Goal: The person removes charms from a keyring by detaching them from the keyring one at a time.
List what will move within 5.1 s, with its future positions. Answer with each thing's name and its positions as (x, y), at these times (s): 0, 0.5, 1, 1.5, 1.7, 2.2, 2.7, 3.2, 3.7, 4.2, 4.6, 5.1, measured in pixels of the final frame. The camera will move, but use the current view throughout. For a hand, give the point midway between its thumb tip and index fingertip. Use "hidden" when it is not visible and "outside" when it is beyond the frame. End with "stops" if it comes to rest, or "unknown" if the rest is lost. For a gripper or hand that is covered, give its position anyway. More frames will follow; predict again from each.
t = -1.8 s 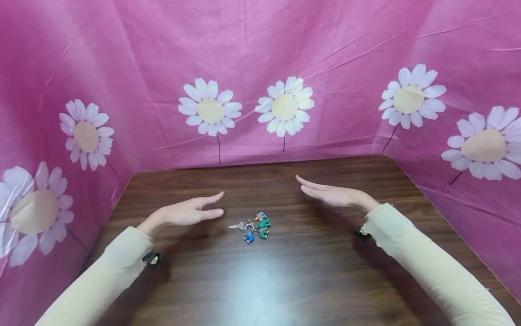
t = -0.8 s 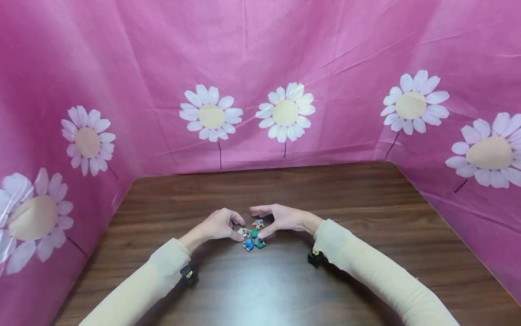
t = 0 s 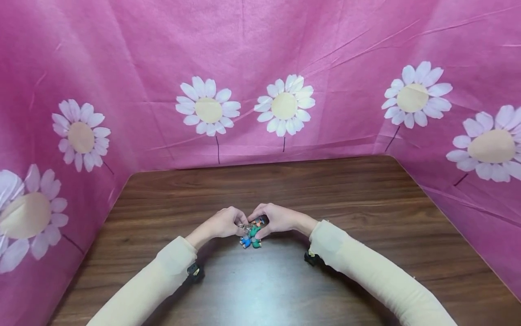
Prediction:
keyring with key and blue and green charms: (249, 235) (250, 236) (253, 238) (273, 233) (273, 235) (264, 235) (256, 236) (263, 236) (263, 238) (266, 237) stops
small orange and gray figure charm: (259, 223) (263, 224) hidden hidden hidden hidden hidden (254, 242) (258, 241) (263, 242) (262, 245) (261, 238)
left hand: (250, 233) (251, 235) (255, 227) (259, 239) (260, 238) (261, 230) stops
right hand: (255, 232) (256, 238) (251, 246) (275, 240) (276, 239) (268, 226) (265, 235) (266, 225) (265, 232) (266, 234) (266, 238) (265, 232)

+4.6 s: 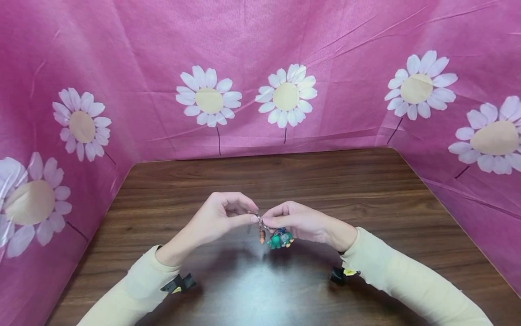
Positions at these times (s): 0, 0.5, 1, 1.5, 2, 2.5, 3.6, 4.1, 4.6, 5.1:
keyring with key and blue and green charms: (271, 231) (268, 228) (267, 225) (265, 223) (266, 222) (258, 221) (257, 229) (259, 232) (261, 235) (260, 231)
small orange and gray figure charm: (263, 235) (262, 229) (259, 225) (260, 223) hidden hidden (262, 226) (267, 232) (267, 233) (263, 229)
right hand: (267, 229) (266, 222) (267, 218) (267, 216) (267, 215) (265, 209) (265, 218) stops

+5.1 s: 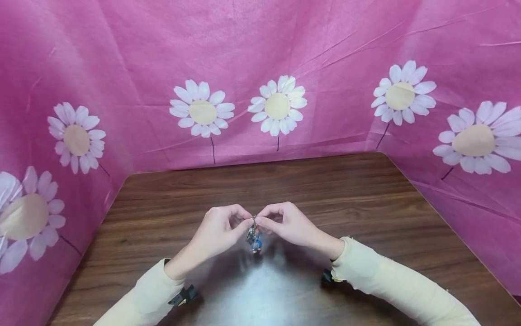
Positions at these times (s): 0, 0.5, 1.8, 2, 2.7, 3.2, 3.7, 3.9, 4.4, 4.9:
left hand: (257, 223) (257, 224) (255, 233) (255, 234) (258, 226) (257, 227) (255, 233) (255, 236) (258, 233) (261, 231)
right hand: (260, 225) (258, 227) (262, 239) (261, 237) (262, 223) (262, 223) (263, 231) (264, 235) (264, 231) (265, 224)

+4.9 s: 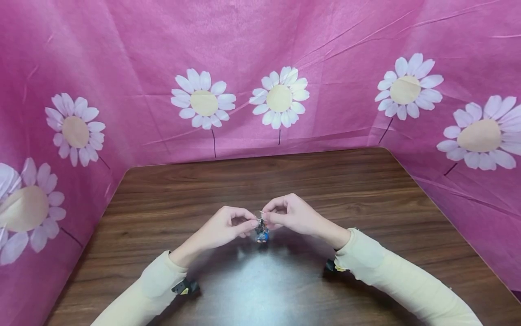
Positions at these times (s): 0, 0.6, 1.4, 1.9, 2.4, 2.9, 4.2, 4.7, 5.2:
keyring with key and blue and green charms: (261, 229) (260, 230) (259, 240) (259, 234) (259, 232) (259, 235) (256, 230) (256, 234) (258, 234)
right hand: (267, 220) (267, 222) (269, 234) (268, 229) (266, 227) (267, 230) (266, 225) (265, 229) (265, 225)

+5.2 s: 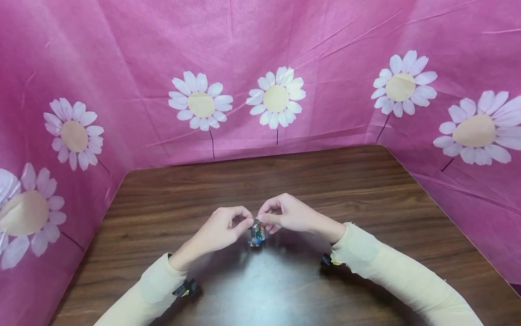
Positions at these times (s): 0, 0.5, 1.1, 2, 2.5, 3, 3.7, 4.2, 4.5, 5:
keyring with key and blue and green charms: (256, 233) (252, 224) (256, 232) (252, 223) (249, 225) (255, 229) (256, 230) (248, 236) (244, 234) (242, 232)
small orange and gray figure charm: (262, 231) hidden hidden hidden (270, 216) (275, 222) (284, 218) (297, 202) (309, 199) (320, 196)
left hand: (257, 225) (256, 218) (262, 221) (256, 214) (255, 215) (261, 220) (262, 221) (253, 227) (249, 224) (247, 223)
right hand: (263, 223) (262, 213) (261, 215) (263, 207) (263, 214) (264, 217) (272, 208) (301, 192) (314, 184) (326, 180)

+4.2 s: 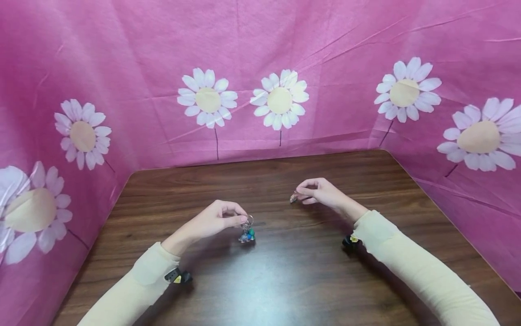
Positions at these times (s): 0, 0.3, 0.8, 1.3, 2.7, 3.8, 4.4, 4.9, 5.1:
keyring with key and blue and green charms: (247, 232) (242, 229) (241, 228) (241, 228) (245, 222) (260, 224) stops
small orange and gray figure charm: (294, 197) (306, 196) (318, 193) stops
left hand: (251, 223) (248, 220) (246, 219) (246, 220) (249, 212) (264, 220) (263, 216) (259, 207) (260, 214)
right hand: (302, 192) (315, 185) (327, 182) (325, 187) (322, 184) (269, 215) stops

